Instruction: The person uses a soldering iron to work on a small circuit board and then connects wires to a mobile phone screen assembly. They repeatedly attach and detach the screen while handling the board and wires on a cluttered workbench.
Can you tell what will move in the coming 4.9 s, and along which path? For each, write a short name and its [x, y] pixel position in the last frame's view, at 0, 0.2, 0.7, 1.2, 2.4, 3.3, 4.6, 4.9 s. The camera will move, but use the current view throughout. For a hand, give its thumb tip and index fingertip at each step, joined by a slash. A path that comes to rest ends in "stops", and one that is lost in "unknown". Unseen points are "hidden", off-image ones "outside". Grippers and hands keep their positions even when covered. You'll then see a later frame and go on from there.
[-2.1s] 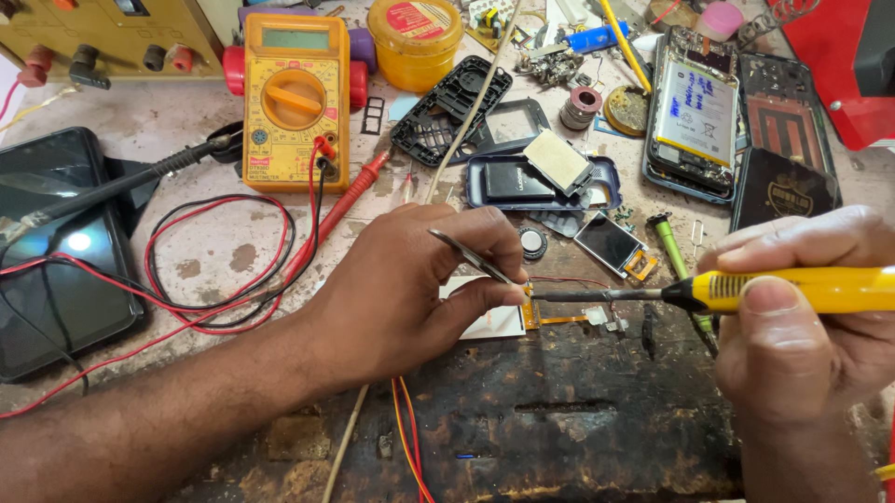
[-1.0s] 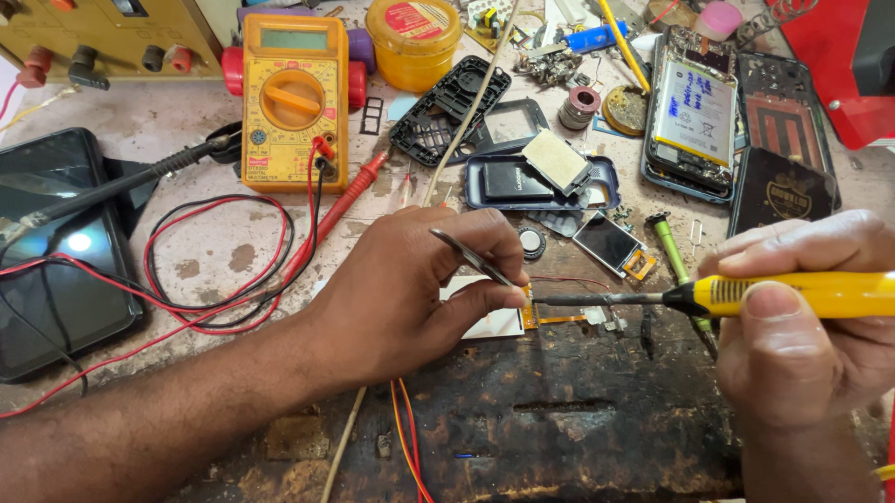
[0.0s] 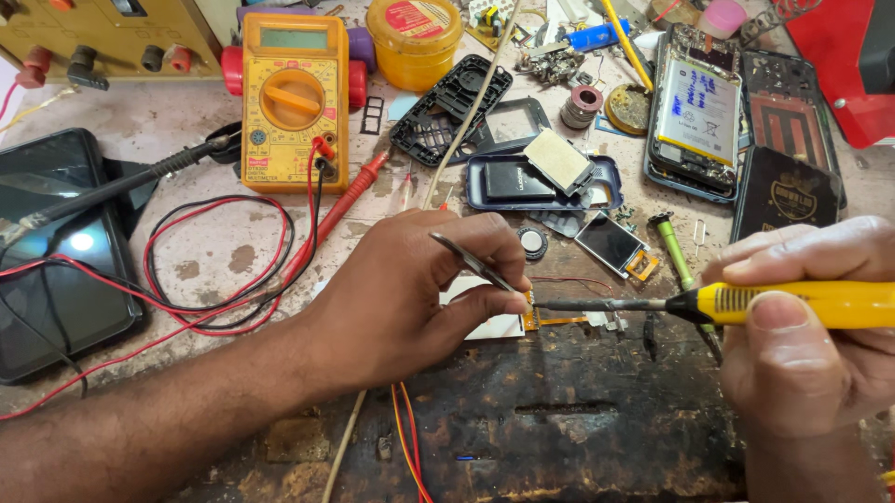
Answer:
yellow soldering iron: [731, 303] [731, 306] [742, 311] [817, 290] [864, 269] [869, 281] stops
metal tweezers: [478, 264] [480, 266] [481, 266] [401, 135] [404, 207] stops
left hand: [525, 309]/[507, 280] [524, 311]/[505, 283] [526, 308]/[510, 281] [462, 165]/[436, 102] [492, 355]/[544, 256] [488, 354]/[551, 249] [494, 354]/[544, 253] [496, 363]/[553, 254]
right hand: [781, 297]/[771, 290] [783, 299]/[773, 291] [794, 311]/[773, 300] [872, 301]/[826, 290] outside/[866, 264] outside/[848, 276] [882, 301]/[843, 283] [883, 307]/[844, 290]

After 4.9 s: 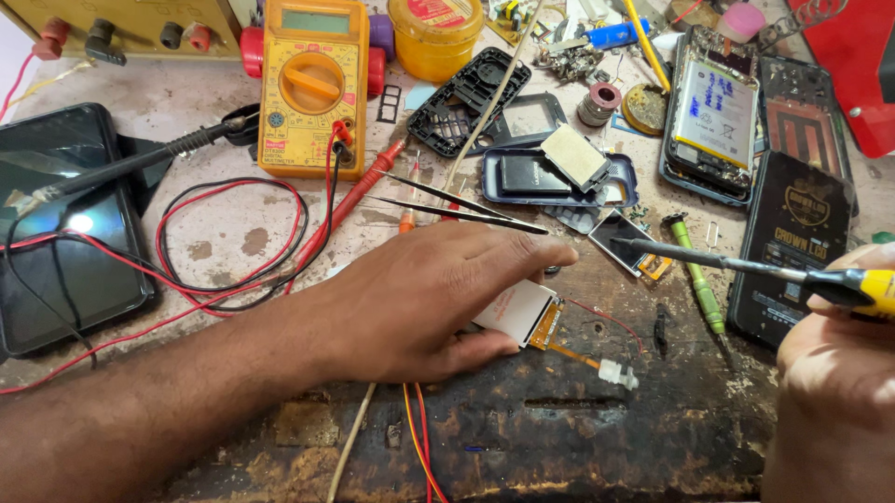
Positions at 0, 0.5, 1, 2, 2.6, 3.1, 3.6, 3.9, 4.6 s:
yellow soldering iron: [880, 291] [822, 332] [754, 352] [740, 371] [730, 364] [728, 367] [731, 370] [735, 367] [736, 355]
phone circuit board with attached screen: [516, 309] [497, 272] [492, 281] stops
left hand: [507, 353]/[570, 246] [494, 310]/[537, 224] [507, 325]/[528, 249] stops
right hand: [891, 311]/[852, 295] [859, 347]/[829, 327] [768, 369]/[778, 340] [750, 376]/[760, 347] [768, 371]/[758, 360] [769, 374]/[752, 359] [774, 372]/[760, 355] [768, 372]/[764, 353] [766, 364]/[761, 344]

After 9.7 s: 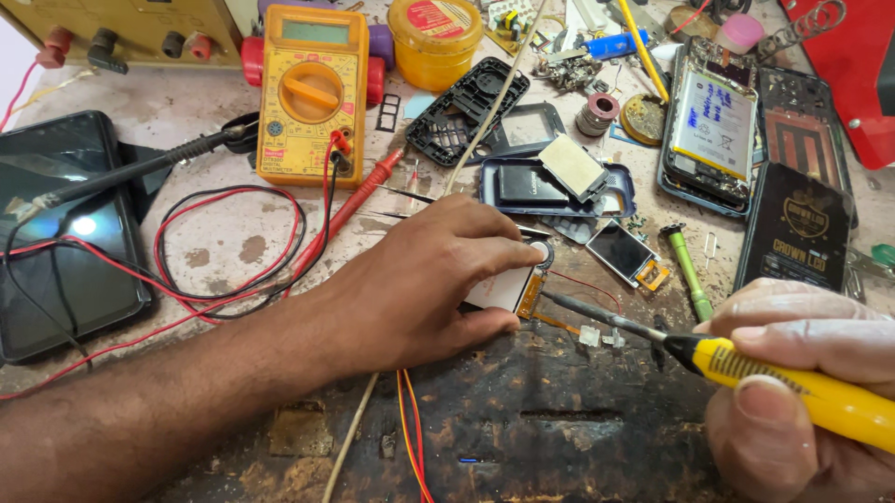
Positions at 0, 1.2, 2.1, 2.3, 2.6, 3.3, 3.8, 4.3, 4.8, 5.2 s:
yellow soldering iron: [731, 365] [735, 369] [775, 371] [773, 379] [755, 387] [754, 395] [748, 387] [755, 391] stops
right hand: [759, 375]/[769, 359] [755, 374]/[769, 349] [774, 383]/[787, 353] [772, 381]/[796, 350] [765, 389]/[772, 373] [755, 395]/[761, 360] [758, 394]/[766, 361] [754, 392]/[766, 356] [760, 386]/[772, 362] [769, 385]/[782, 350]

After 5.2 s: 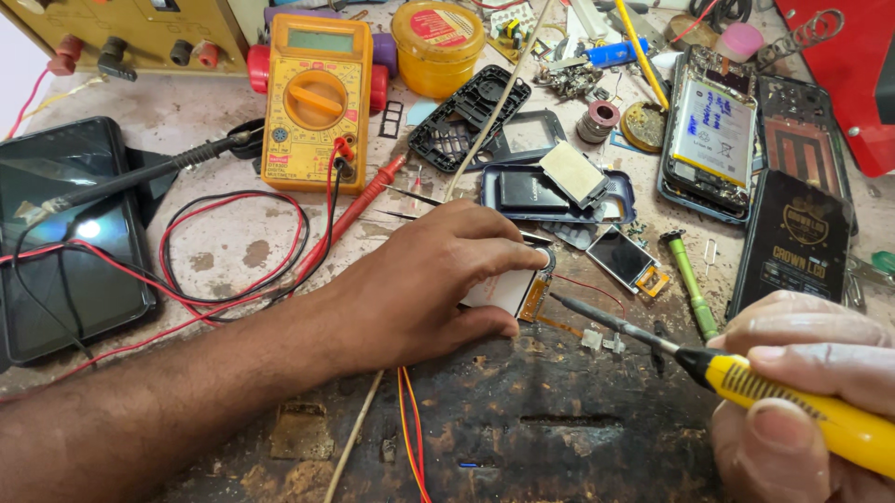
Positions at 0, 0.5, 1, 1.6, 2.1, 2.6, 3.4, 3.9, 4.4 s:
yellow soldering iron: [745, 386] [737, 383] [755, 384] [737, 373] [791, 367] outside [894, 72] [885, 55] [885, 55]
phone circuit board with attached screen: [502, 288] [503, 289] [502, 289] [503, 288] [500, 294] [508, 300] [517, 320] [517, 335] [550, 324]
left hand: [511, 337]/[543, 260] [512, 337]/[541, 261] [511, 339]/[541, 262] [511, 338]/[541, 261] [512, 345]/[537, 262] [516, 346]/[545, 249] [517, 372]/[558, 186] [541, 413]/[562, 166] [533, 371]/[539, 309]
right hand: [764, 385]/[778, 350] [754, 392]/[760, 361] [760, 388]/[777, 354] [745, 380]/[767, 364] [832, 377]/[826, 343] outside [806, 122]/[887, 97] [569, 372]/[598, 256] [571, 208]/[560, 186]

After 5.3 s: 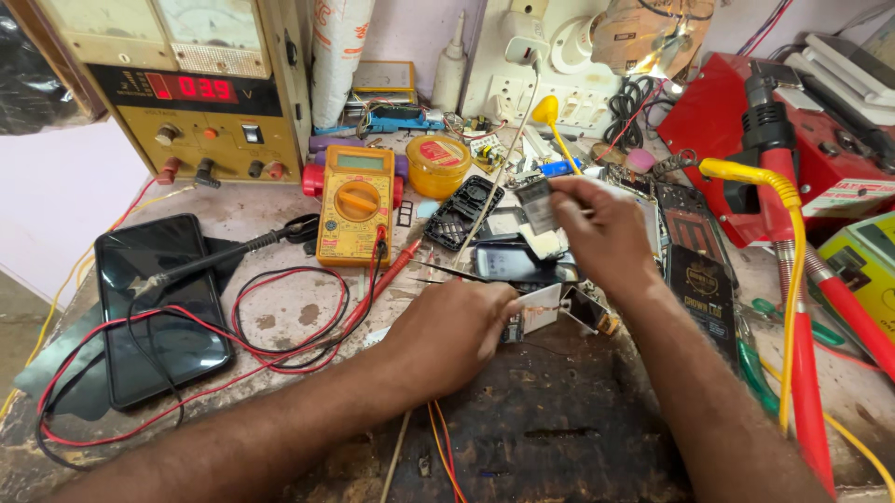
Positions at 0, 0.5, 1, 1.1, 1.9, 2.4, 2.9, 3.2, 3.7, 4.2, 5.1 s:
phone circuit board with attached screen: [529, 313] [509, 281] [513, 261] [522, 252] [555, 238] [551, 230] [533, 215] [546, 229] [554, 236] [570, 221] [567, 227]
small black phone battery: [538, 204] [575, 229] [534, 252] [531, 249] [562, 244] [559, 238] [543, 222] [549, 229] hidden hidden hidden
left hand: [516, 311]/[505, 316] [500, 274]/[504, 267] [496, 258]/[505, 248] [502, 251]/[512, 242] [540, 245]/[547, 216] [541, 244]/[540, 209] [529, 232]/[526, 198] [550, 255]/[537, 211] [540, 256]/[542, 231] [572, 241]/[575, 217] [565, 243]/[568, 213]
right hand: [552, 200]/[545, 186] [599, 219]/[579, 214] [542, 267]/[544, 227] [542, 263]/[542, 226] [574, 255]/[574, 219] [569, 263]/[581, 216] [565, 274]/[565, 261] [547, 289]/[560, 241] [562, 257]/[565, 239] [583, 245]/[578, 234] [590, 256]/[580, 239]

